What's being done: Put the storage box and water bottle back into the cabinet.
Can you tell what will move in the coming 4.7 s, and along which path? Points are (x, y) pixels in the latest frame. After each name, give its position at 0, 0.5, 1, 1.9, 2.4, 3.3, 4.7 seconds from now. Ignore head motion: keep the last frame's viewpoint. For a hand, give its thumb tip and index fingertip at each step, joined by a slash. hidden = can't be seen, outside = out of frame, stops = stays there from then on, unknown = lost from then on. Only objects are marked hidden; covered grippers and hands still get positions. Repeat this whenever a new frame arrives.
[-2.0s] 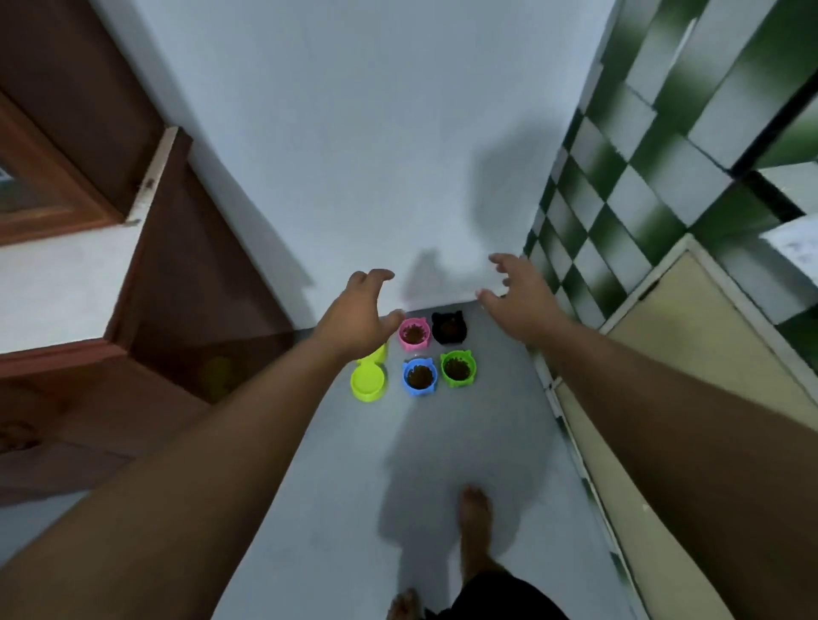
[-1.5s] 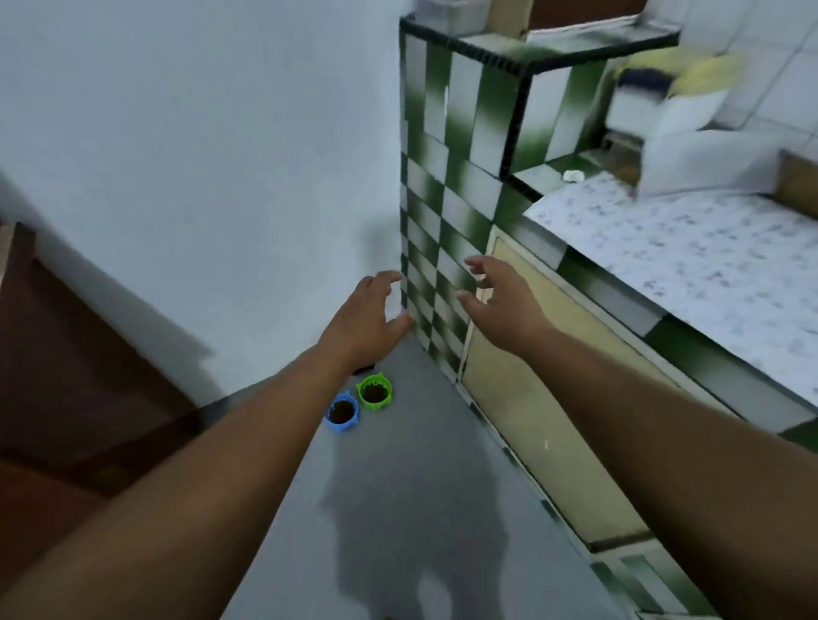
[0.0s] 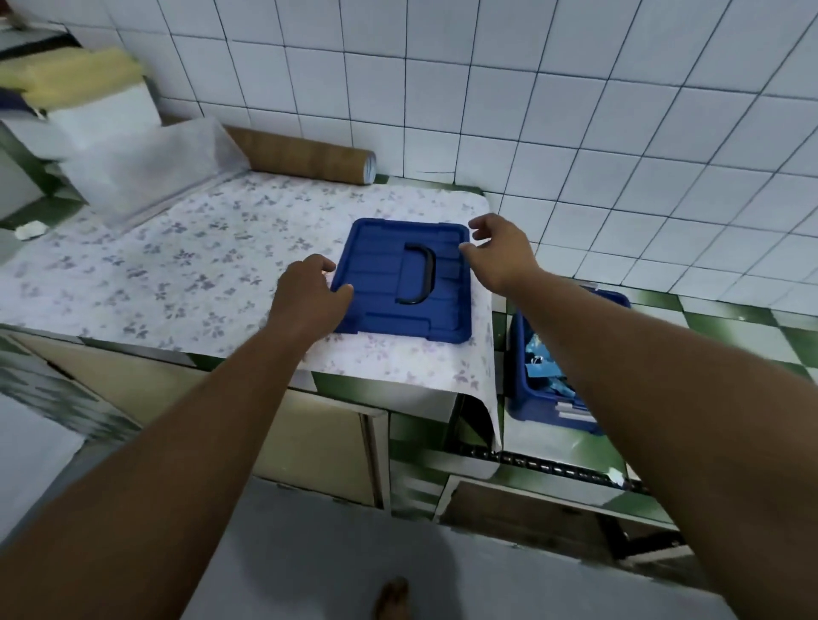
blue box lid with black handle: (404, 279) (407, 282) (469, 281) (568, 346) stops
left hand: (347, 282)/(327, 264) (339, 289)/(331, 278) (410, 277)/(402, 270) (518, 346)/(506, 332) (524, 351)/(508, 336) (578, 420)/(576, 421) (583, 390)/(576, 398)
right hand: (464, 241)/(472, 226) (465, 241)/(466, 227) (543, 242)/(542, 226) (629, 302)/(623, 289) (624, 302)/(614, 292) (573, 290)/(568, 288) (574, 284)/(572, 288)

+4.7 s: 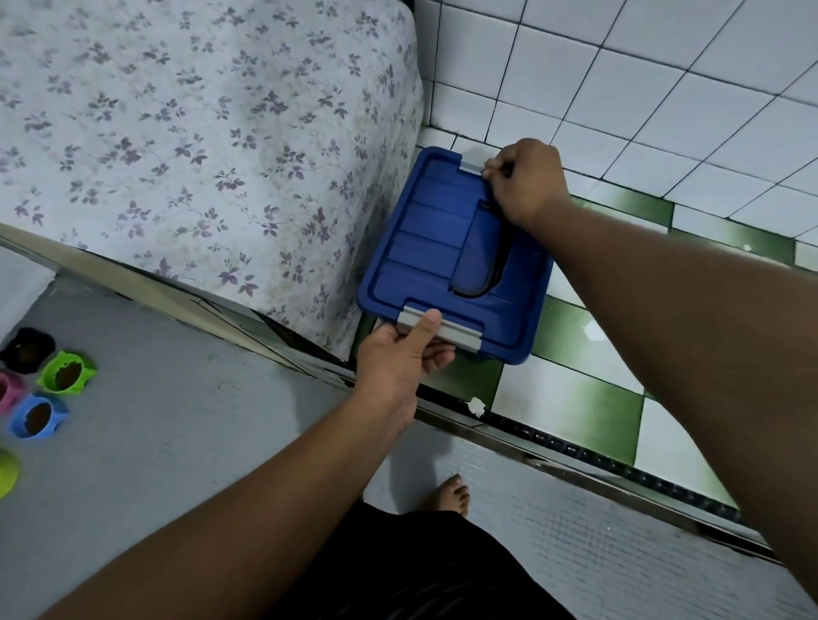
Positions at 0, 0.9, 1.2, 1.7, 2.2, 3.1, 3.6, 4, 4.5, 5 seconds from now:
blue box lid with black handle: (458, 253) (470, 255) (483, 263) (466, 387) (413, 550) (435, 402) (437, 375) (432, 371) (443, 387) (443, 387)
blue plastic storage box: (455, 271) (468, 271) (476, 289) (456, 406) (413, 547) (433, 407) (436, 379) (430, 374) (432, 388) (432, 388)
left hand: (436, 314)/(433, 321) (400, 282)/(395, 287) (386, 246)/(393, 234) (369, 340)/(373, 302) (333, 515)/(332, 467) (418, 431)/(414, 377) (414, 398)/(412, 350) (415, 399)/(414, 352) (433, 465)/(435, 419) (547, 546)/(547, 480)
right hand: (498, 167)/(499, 173) (542, 196)/(541, 198) (573, 260)/(583, 245) (574, 424)/(600, 394) (518, 606)/(538, 564) (433, 447)/(478, 402) (439, 416)/(461, 377) (437, 404)/(463, 378) (445, 448)/(459, 433) (573, 526)/(598, 502)

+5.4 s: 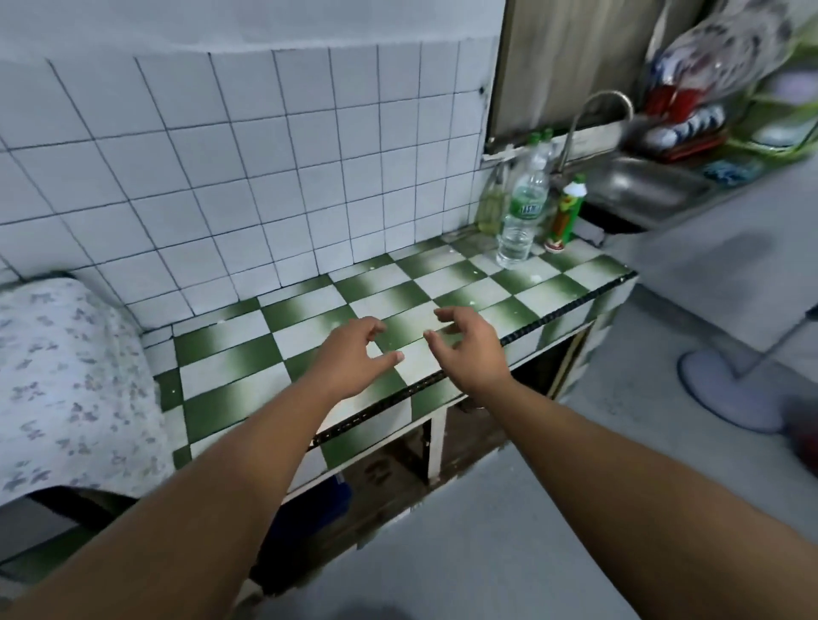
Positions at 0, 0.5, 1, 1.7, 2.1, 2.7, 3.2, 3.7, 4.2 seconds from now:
clear water bottle with green label and white cap: (524, 211) (524, 211) (524, 211) (524, 220) (516, 237) (460, 332) (432, 476) (389, 469) (377, 449)
left hand: (403, 354)/(387, 329) (505, 284)/(490, 268) (531, 250)/(511, 240) (534, 236)/(523, 217) (535, 256)/(518, 236) (500, 363)/(469, 333) (459, 507)/(432, 468) (404, 492)/(385, 469) (390, 474)/(379, 456)
right hand: (428, 330)/(436, 313) (536, 261)/(541, 251) (551, 211)/(562, 202) (522, 202)/(539, 188) (523, 212)/(536, 197) (489, 322)/(489, 288) (443, 487)/(440, 436) (392, 484)/(392, 450) (377, 464)/(381, 434)

